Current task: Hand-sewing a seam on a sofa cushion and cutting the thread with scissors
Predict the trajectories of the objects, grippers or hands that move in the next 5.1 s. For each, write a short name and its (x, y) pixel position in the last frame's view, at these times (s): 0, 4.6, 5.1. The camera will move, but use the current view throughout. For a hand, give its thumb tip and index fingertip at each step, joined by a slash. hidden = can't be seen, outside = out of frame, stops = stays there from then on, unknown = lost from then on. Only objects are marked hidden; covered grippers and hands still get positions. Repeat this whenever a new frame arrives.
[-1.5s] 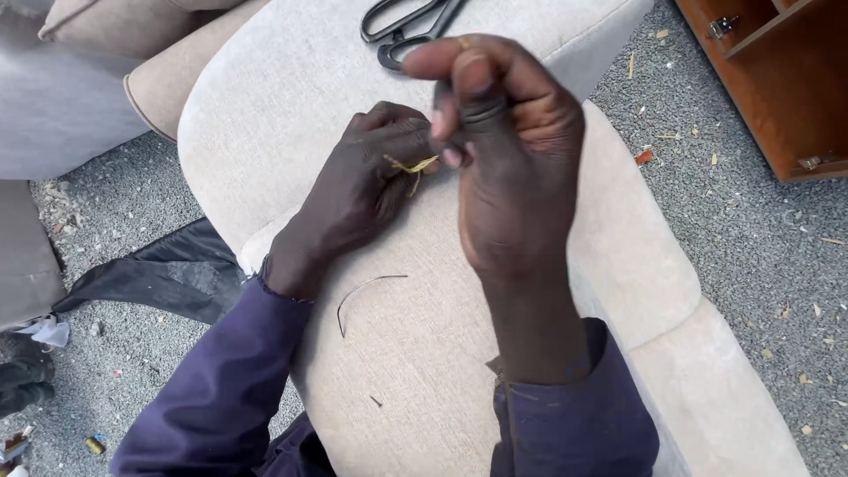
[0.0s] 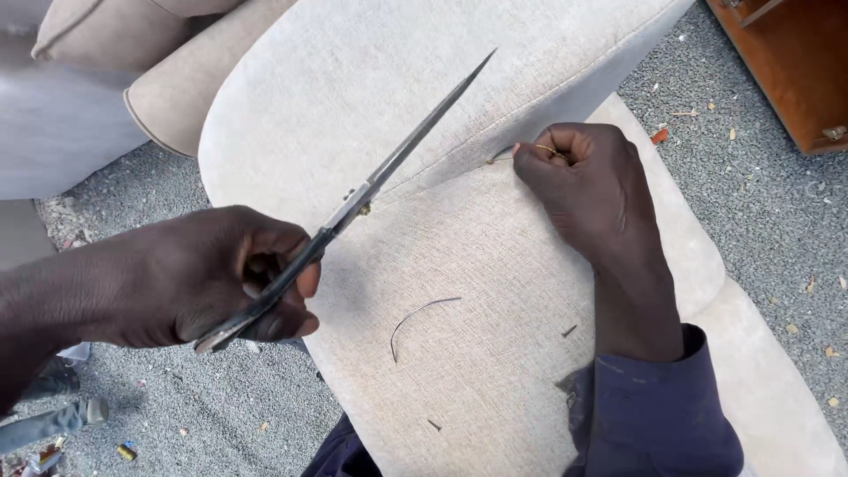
short piece of gold thread: (541, 150) (520, 211) (531, 184)
right hand: (518, 150)/(558, 184) (527, 210)/(529, 203) unknown

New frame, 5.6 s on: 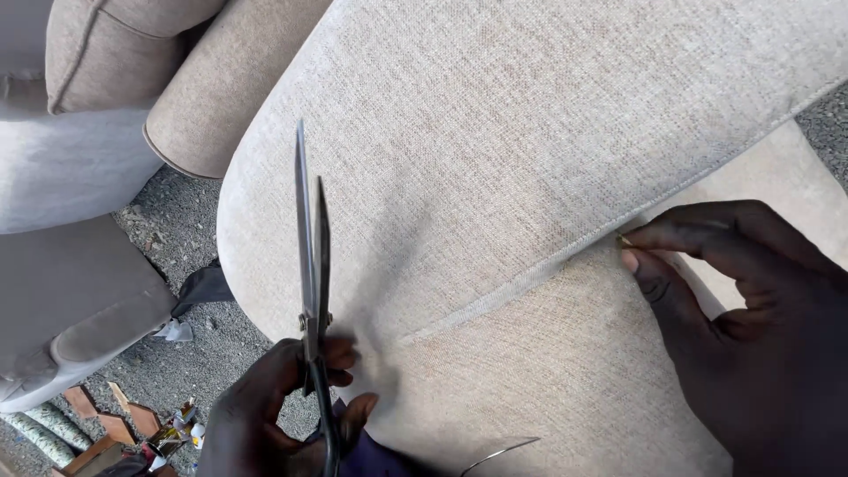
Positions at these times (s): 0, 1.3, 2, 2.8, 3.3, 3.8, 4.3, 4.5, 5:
large black-handled scissors: hidden (327, 293) (399, 265) (441, 351) (229, 301) (247, 364) (300, 362) (387, 385) outside
curved upholstery needle: (498, 452) (498, 452) (498, 452) (498, 452) (498, 452) (498, 452) (619, 470) outside outside
right hand: (629, 253)/(630, 236) (600, 278)/(579, 246) (641, 206)/(648, 199) outside (273, 442)/(284, 402) (393, 466)/(417, 472) (616, 454)/(567, 416) outside/(595, 465) outside

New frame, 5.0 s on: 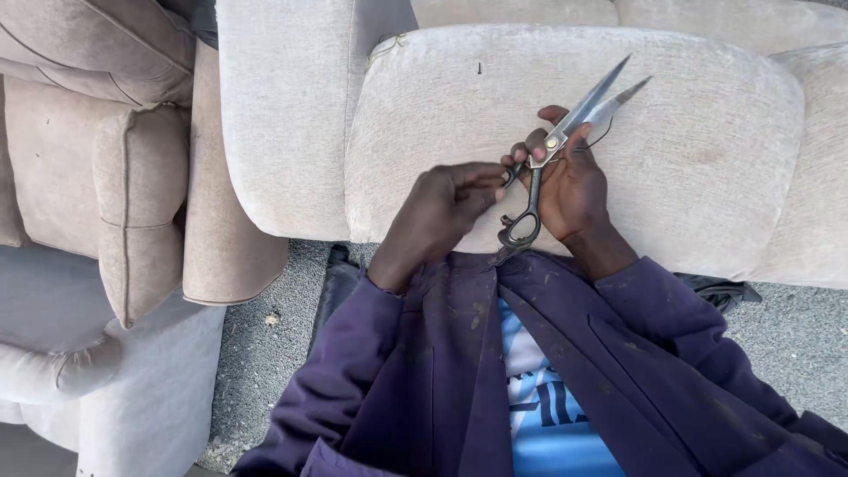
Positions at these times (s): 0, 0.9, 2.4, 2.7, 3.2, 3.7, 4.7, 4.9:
large black-handled scissors: (551, 142) (568, 161) (355, 54) (343, 45) (343, 45) (343, 45) (343, 45) hidden
curved upholstery needle: (607, 129) (613, 125) (338, 110) (328, 116) (328, 116) (328, 116) hidden hidden
left hand: (500, 198)/(499, 174) (385, 218)/(371, 197) (287, 95)/(282, 57) (244, 96)/(244, 65) (275, 58)/(257, 21) (278, 254)/(291, 251) (218, 271)/(187, 246) (203, 302)/(194, 281)
right hand: (587, 127)/(537, 118) (604, 119)/(553, 134) (332, 116)/(336, 123) (327, 145)/(353, 118) (353, 182)/(360, 170) (288, 319)/(305, 299) (216, 300)/(173, 255) (196, 332)/(163, 283)

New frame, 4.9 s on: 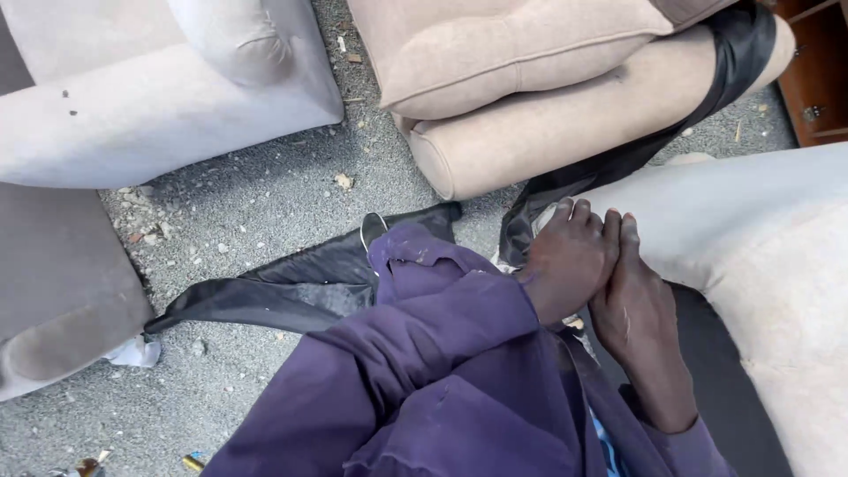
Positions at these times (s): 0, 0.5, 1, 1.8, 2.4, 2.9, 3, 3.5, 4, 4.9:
spool of gold thread: (193, 462) (193, 462) (193, 462) (193, 462) (193, 462) (193, 462) (193, 462) (193, 462) (193, 462) (218, 474)
left hand: (605, 248)/(609, 220) (343, 185)/(335, 159) (280, 98)/(280, 92) outside/(188, 22) (23, 187)/(56, 194) outside/(14, 351) outside (68, 468)/(86, 453) (167, 413)/(175, 410) outside
right hand: (599, 275)/(631, 211) (353, 196)/(338, 155) (292, 110)/(263, 84) outside outside outside outside outside/(53, 476) (153, 424)/(158, 417) outside

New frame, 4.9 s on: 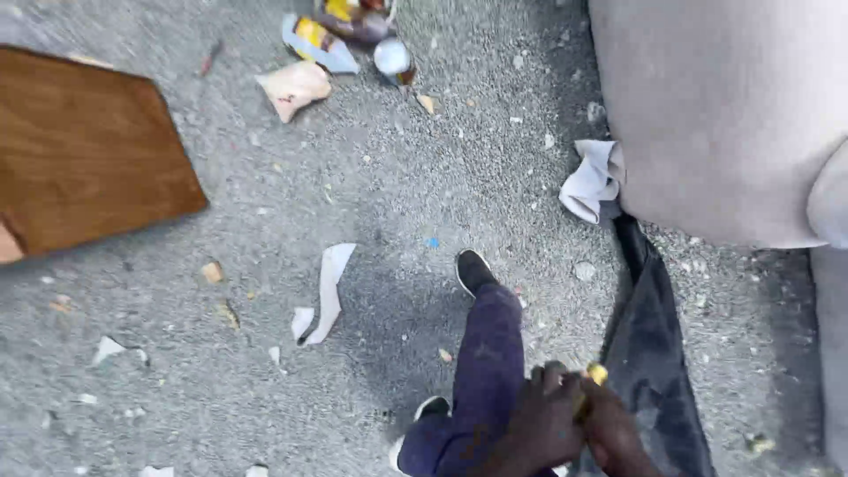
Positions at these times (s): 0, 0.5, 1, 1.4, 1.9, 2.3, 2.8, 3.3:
spool of gold thread: (594, 378) (526, 434) outside outside outside outside outside outside
left hand: (582, 422)/(580, 380) outside/(562, 461) outside outside outside outside outside outside
right hand: (580, 377)/(573, 374) (548, 458)/(543, 448) outside outside outside outside outside outside

